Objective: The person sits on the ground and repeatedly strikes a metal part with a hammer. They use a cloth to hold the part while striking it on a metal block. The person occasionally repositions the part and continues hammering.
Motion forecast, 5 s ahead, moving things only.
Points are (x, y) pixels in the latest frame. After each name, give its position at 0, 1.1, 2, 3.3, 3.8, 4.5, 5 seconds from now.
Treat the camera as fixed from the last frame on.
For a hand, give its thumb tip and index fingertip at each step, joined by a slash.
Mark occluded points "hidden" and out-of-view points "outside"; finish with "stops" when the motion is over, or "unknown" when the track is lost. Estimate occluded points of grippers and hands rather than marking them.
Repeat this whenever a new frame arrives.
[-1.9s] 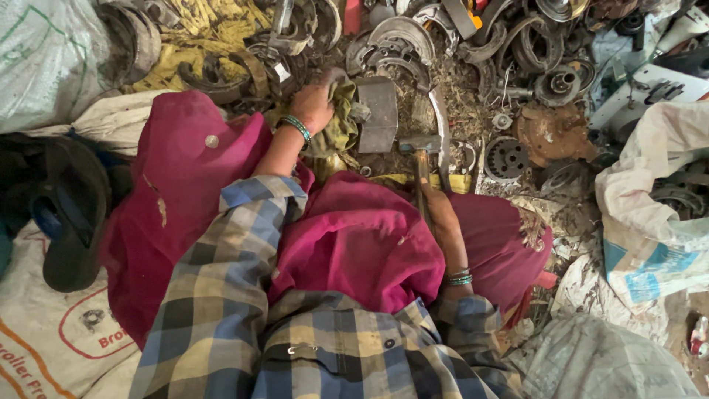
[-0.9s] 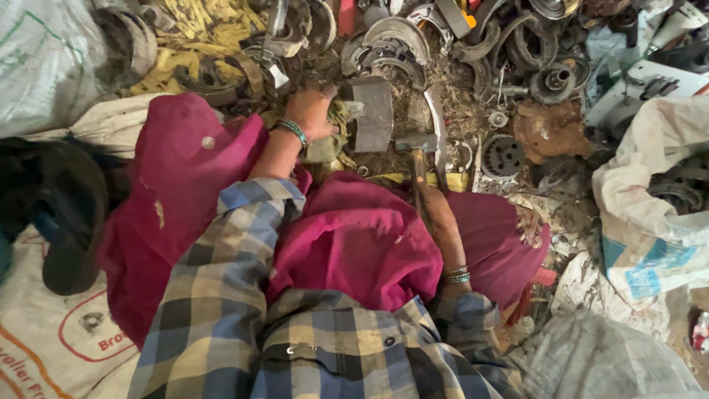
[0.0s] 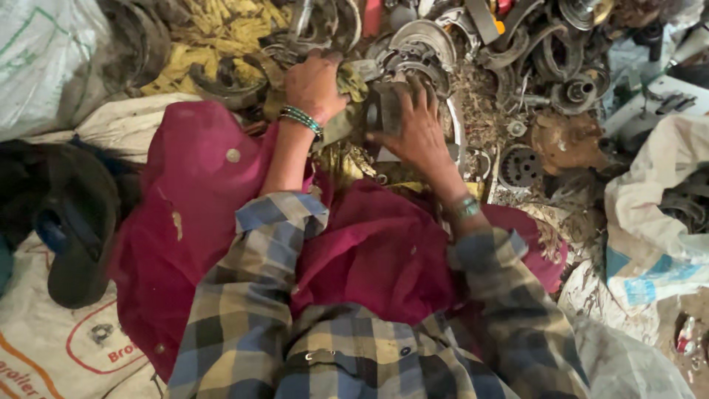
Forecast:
olive green patterned cloth: (338, 100) (319, 95) (262, 119) (288, 106) stops
left hand: (346, 97)/(336, 67) (339, 99)/(330, 66) (313, 134)/(304, 121) (338, 80)/(338, 87) (351, 74)/(354, 69) (377, 97)/(369, 99) (368, 97)/(365, 99)
right hand: (374, 136)/(401, 82) (383, 101)/(417, 79) (401, 86)/(420, 65) (415, 89)/(436, 74) stops

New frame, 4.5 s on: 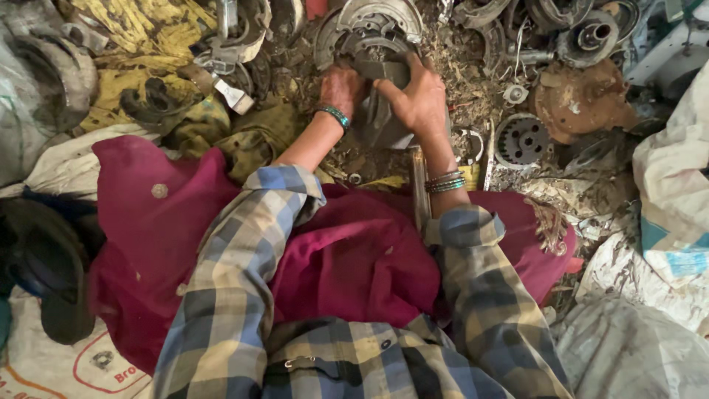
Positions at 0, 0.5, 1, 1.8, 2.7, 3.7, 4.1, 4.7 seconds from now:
handful of small dark metal scraps: hidden hidden (311, 42) hidden hidden hidden (320, 67) (308, 63)
left hand: (359, 81)/(351, 85) (350, 82)/(347, 84) (317, 40)/(318, 33) (313, 101)/(314, 103) (332, 101)/(330, 107) (315, 78)/(314, 82) (324, 69)/(322, 66) (313, 50)/(316, 53)

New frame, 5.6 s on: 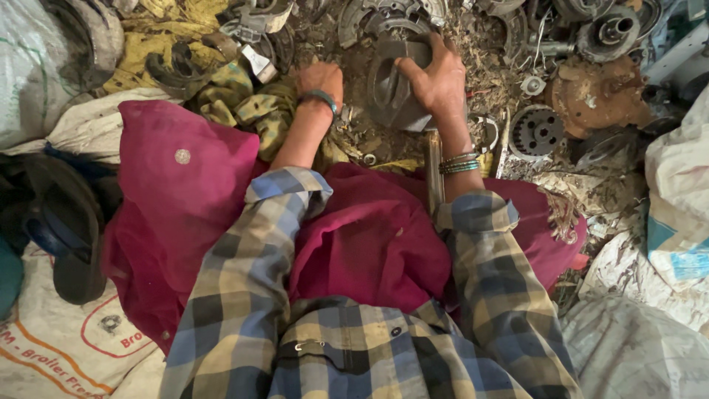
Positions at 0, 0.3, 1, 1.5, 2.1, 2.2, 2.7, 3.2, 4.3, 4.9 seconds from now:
dark iron block: (400, 85) (401, 86) (404, 82) (402, 89) (406, 62) (395, 62) (394, 70) (399, 89) stops
handful of small dark metal scraps: (340, 62) (342, 69) (342, 48) (319, 33) hidden hidden hidden hidden hidden hidden
left hand: (329, 85)/(329, 84) (344, 84)/(345, 75) (346, 30)/(358, 31) (288, 11)/(311, 3) (531, 10)/outside (585, 50)/(594, 34) (345, 62)/(328, 53) (333, 105)/(332, 107) (332, 76)/(334, 79) (354, 84)/(357, 88)
right hand: (402, 64)/(424, 42) (404, 65)/(425, 41) (406, 60)/(433, 36) (397, 68)/(431, 41) (389, 60)/(411, 27) (388, 52)/(418, 24) (407, 46)/(430, 25) (394, 63)/(416, 39) (379, 81)/(414, 46) (382, 78)/(421, 48)

